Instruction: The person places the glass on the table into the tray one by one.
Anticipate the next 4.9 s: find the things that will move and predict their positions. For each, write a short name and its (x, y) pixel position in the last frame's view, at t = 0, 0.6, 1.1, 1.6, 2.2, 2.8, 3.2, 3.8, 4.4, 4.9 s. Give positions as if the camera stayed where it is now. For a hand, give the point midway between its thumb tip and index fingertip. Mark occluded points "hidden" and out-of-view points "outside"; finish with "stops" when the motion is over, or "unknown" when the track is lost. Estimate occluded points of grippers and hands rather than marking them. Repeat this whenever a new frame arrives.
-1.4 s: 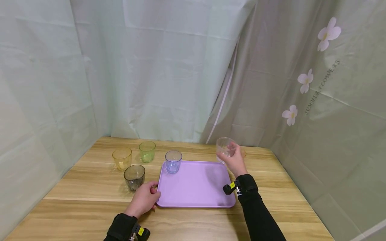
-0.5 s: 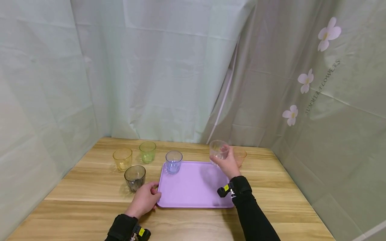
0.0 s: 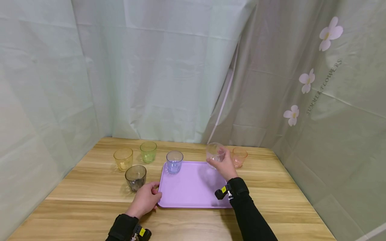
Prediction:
clear glass cup: (215, 155) (212, 157) (210, 158) (207, 159) (202, 161) (198, 162) stops
right hand: (208, 154) (204, 156) (202, 156) (200, 158) (195, 160) (191, 160) (191, 161) (194, 161) (197, 156) (203, 151)

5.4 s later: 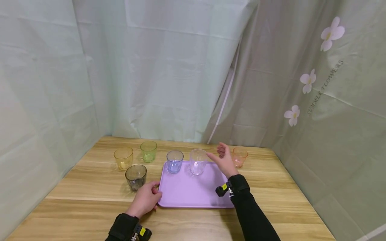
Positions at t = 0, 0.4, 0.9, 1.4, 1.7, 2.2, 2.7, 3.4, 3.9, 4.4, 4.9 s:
right hand: (208, 149) (213, 148) (220, 148) (227, 148) (231, 148) (238, 147) (241, 148) (238, 152) (235, 153) stops

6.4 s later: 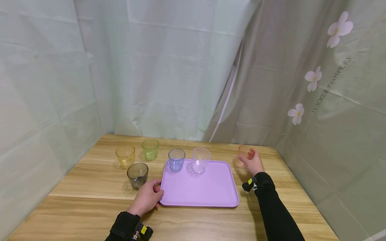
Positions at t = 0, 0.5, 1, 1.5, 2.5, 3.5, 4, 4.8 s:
pink glass cup: (244, 155) (245, 153) (245, 151) (245, 150) (241, 151) (234, 154) (231, 156) (227, 160)
right hand: (239, 153) (239, 151) (240, 149) (239, 148) (235, 148) (227, 152) (224, 154) (220, 159)

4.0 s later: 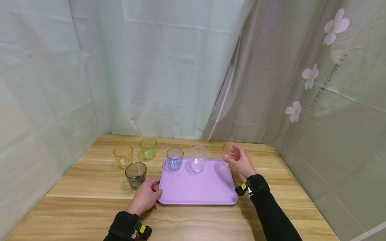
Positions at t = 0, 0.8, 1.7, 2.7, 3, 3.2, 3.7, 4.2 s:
pink glass cup: (229, 154) (225, 158) (221, 161) stops
right hand: (222, 152) (218, 157) (214, 161) (215, 160) (215, 161) (215, 161) (217, 160) (218, 159)

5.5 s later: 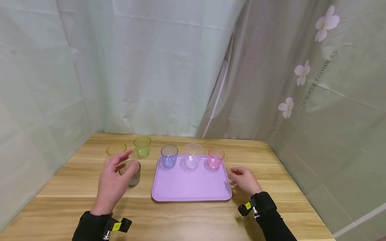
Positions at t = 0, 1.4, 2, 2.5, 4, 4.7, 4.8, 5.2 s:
smoky gray glass cup: (131, 173) (129, 174) (129, 173) (131, 172) (142, 165) (150, 164) (151, 164) (155, 164)
left hand: (128, 157) (124, 169) (125, 172) (126, 170) (138, 164) (146, 163) (147, 163) (151, 163)
right hand: (223, 173) (222, 182) stops

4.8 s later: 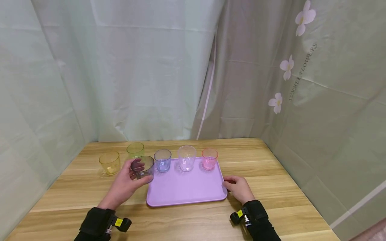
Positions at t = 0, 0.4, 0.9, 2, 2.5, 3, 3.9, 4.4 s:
smoky gray glass cup: (143, 169) (147, 169) (152, 169) (167, 172) (172, 172) (176, 172) (187, 173) (190, 172)
left hand: (139, 168) (143, 168) (149, 169) (163, 172) (168, 172) (172, 172) (182, 173) (186, 172)

